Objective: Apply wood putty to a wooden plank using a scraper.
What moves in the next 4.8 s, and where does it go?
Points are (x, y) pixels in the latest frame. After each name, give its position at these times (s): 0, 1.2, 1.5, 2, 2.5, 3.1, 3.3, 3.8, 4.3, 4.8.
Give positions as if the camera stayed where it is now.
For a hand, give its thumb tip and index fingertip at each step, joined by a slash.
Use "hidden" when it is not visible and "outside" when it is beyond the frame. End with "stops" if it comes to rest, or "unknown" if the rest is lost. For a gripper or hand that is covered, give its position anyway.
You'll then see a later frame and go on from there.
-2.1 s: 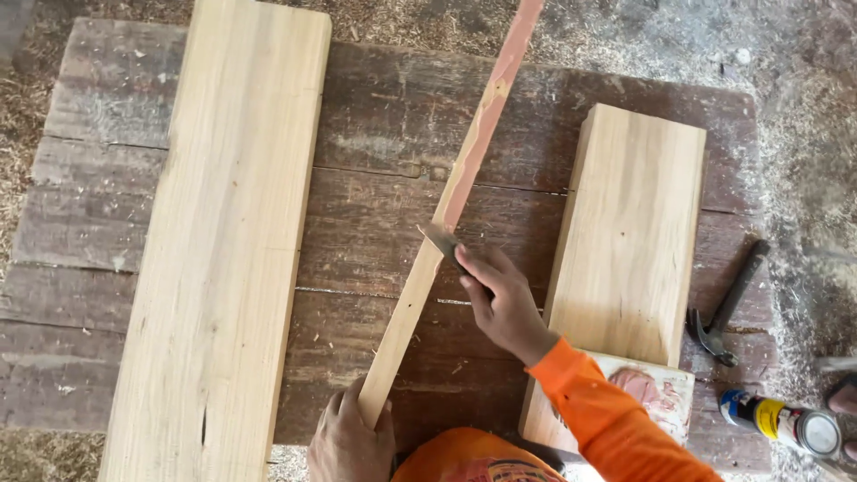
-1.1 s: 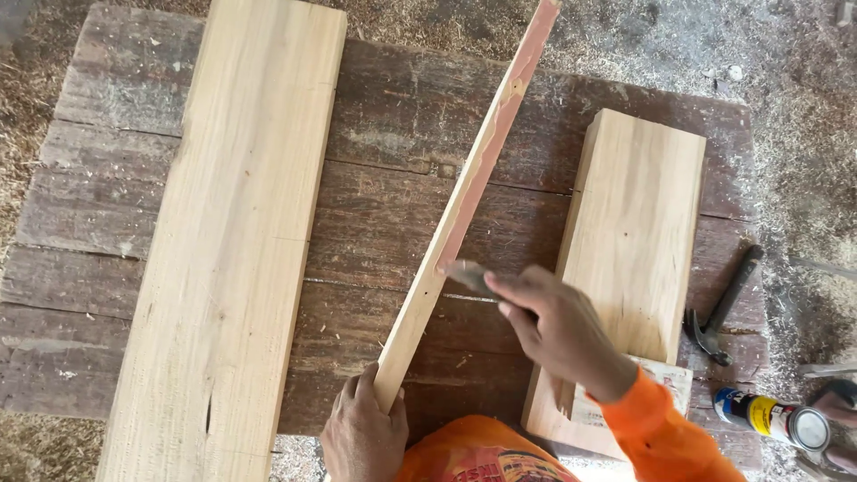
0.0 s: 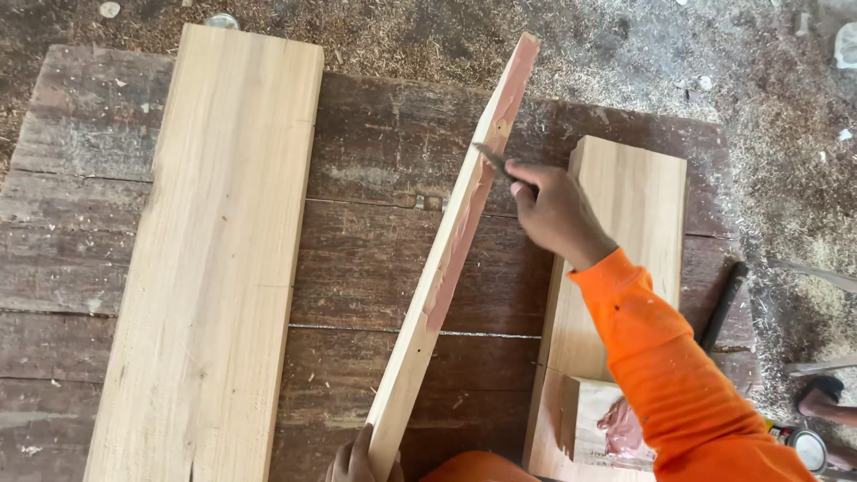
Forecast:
putty scraper with dark handle: (499, 165) (440, 314) (442, 273) (454, 271) (495, 203) (463, 314) (448, 322) (487, 328) (674, 422) (659, 452)
long plank with pink putty on its edge: (442, 274) (431, 287) (433, 286) (430, 286) (431, 287) (434, 279) (437, 280) (440, 277) (423, 291) (417, 298)
left hand: (389, 463)/(366, 424) (391, 456)/(357, 420) (392, 458)/(358, 417) (392, 455)/(358, 418) (392, 458)/(358, 419) (395, 454)/(361, 416) (395, 460)/(363, 418) (397, 456)/(363, 421) (407, 463)/(354, 431) (576, 457)/(561, 424)
right hand: (513, 184)/(504, 163) (468, 337)/(446, 307) (469, 294)/(447, 271) (472, 299)/(461, 271) (513, 234)/(504, 210) (481, 344)/(468, 312) (465, 349)/(452, 321) (511, 363)/(496, 329) (673, 446)/(659, 390) (678, 476)/(667, 459)

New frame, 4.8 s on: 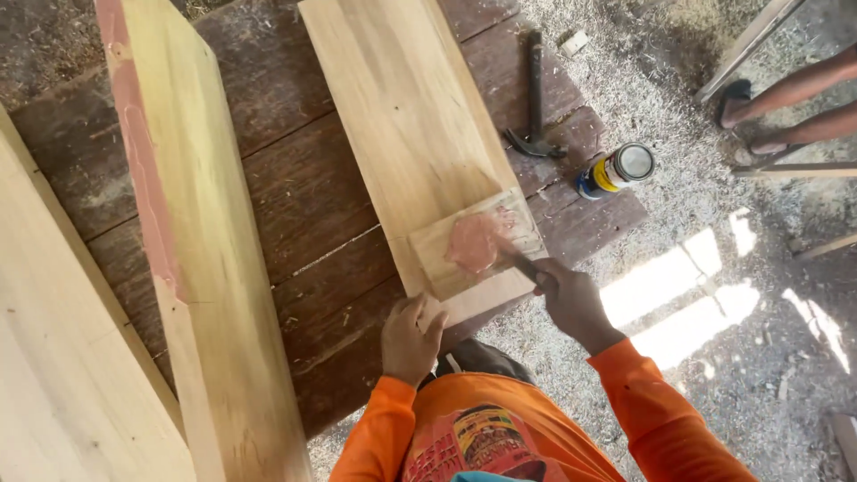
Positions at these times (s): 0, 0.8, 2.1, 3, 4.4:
putty scraper with dark handle: (524, 265) (496, 308) (512, 277) (221, 340) (254, 389)
long plank with pink putty on its edge: (208, 268) (208, 268) (208, 268) (215, 300) (242, 284)
left hand: (443, 315)/(425, 295) (428, 291)/(427, 284) (405, 328)/(408, 313) outside outside
right hand: (544, 275)/(535, 267) (516, 317)/(499, 301) (527, 279)/(509, 282) (251, 349)/(220, 340) (280, 404)/(267, 385)

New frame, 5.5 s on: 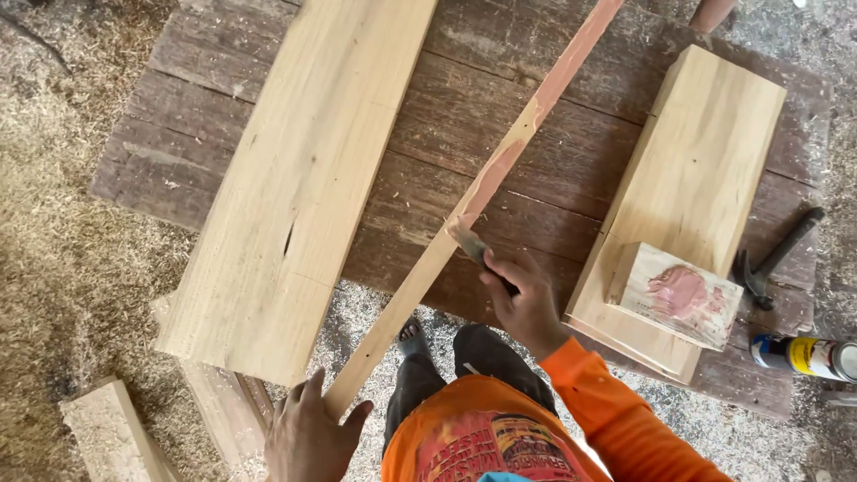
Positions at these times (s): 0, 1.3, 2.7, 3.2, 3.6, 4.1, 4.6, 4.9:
putty scraper with dark handle: (477, 250) (472, 245) (437, 327) (443, 223) (604, 281) (713, 299) (674, 308) (680, 295)
long plank with pink putty on its edge: (502, 158) (486, 164) (491, 173) (487, 170) (485, 160) stops
left hand: (370, 399)/(317, 361) (359, 389)/(334, 376) (361, 384)/(336, 371) (353, 390)/(329, 374) unknown
right hand: (483, 276)/(485, 254) (483, 266)/(482, 247) (457, 352)/(447, 331) (467, 241)/(453, 230) (615, 315)/(617, 283) (724, 311)/(715, 296) (684, 321)/(679, 296) (702, 309)/(675, 293)

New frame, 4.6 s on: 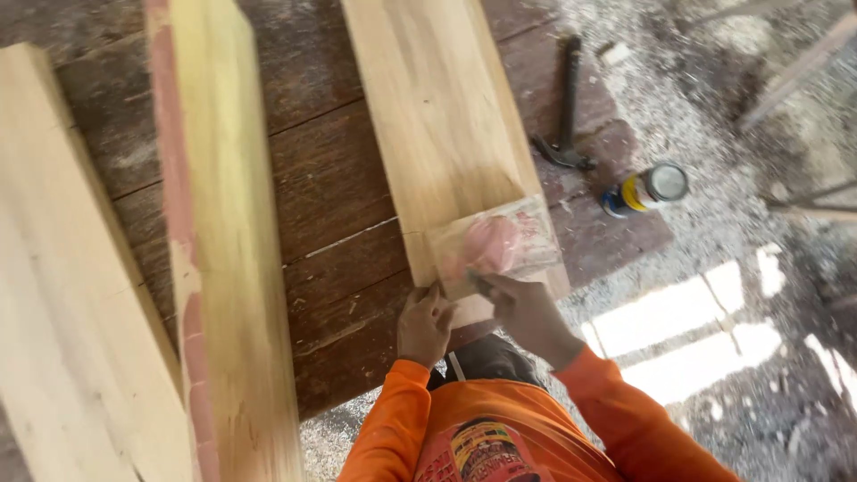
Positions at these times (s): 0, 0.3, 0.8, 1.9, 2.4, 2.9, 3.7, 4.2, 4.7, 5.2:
putty scraper with dark handle: (482, 285) (463, 288) outside outside outside outside outside outside outside outside
long plank with pink putty on its edge: (228, 268) (228, 268) (228, 268) (231, 295) (228, 296) (226, 293) (221, 283) (219, 279) (220, 274) (220, 281)
left hand: (452, 306)/(436, 281) (400, 380)/(374, 356) outside outside outside outside outside outside outside outside
right hand: (497, 291)/(480, 270) (483, 294)/(461, 286) outside outside outside outside outside outside outside outside

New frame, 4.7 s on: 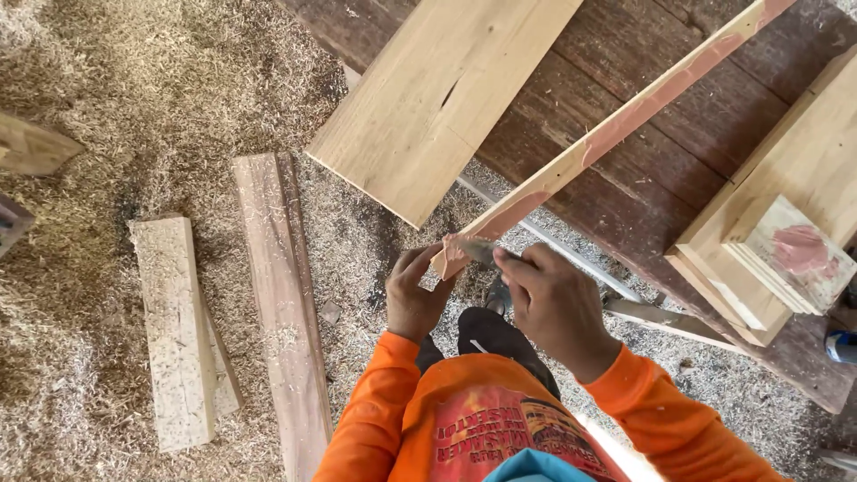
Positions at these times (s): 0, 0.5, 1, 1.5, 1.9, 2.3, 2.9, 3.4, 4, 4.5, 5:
putty scraper with dark handle: (482, 250) (548, 183) (565, 174) (539, 227) (541, 227) (522, 264) (508, 290) (588, 182) (592, 185) (605, 208) (618, 131)
right hand: (506, 277)/(495, 257) (564, 207)/(561, 186) (571, 204)/(571, 182) (541, 254)/(547, 230) (548, 252)/(548, 233) (526, 296)/(521, 275) (531, 314)/(520, 292) (582, 207)/(589, 189) (604, 209)/(605, 192) (610, 232)/(608, 214) (626, 157)/(628, 144)

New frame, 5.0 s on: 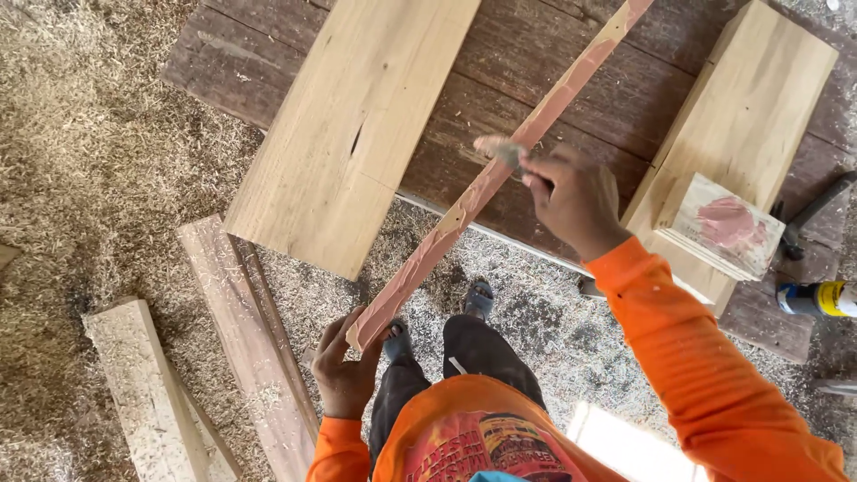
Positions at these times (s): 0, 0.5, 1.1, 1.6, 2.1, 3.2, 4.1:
putty scraper with dark handle: (512, 155) (529, 152) (550, 113) (559, 123) (591, 51) (468, 185) (493, 213)
right hand: (526, 179)/(524, 167) (542, 179)/(542, 170) (566, 132)/(564, 117) (573, 144)/(571, 129) (601, 76)/(600, 59) (487, 204)/(480, 193) (512, 233)/(509, 216)

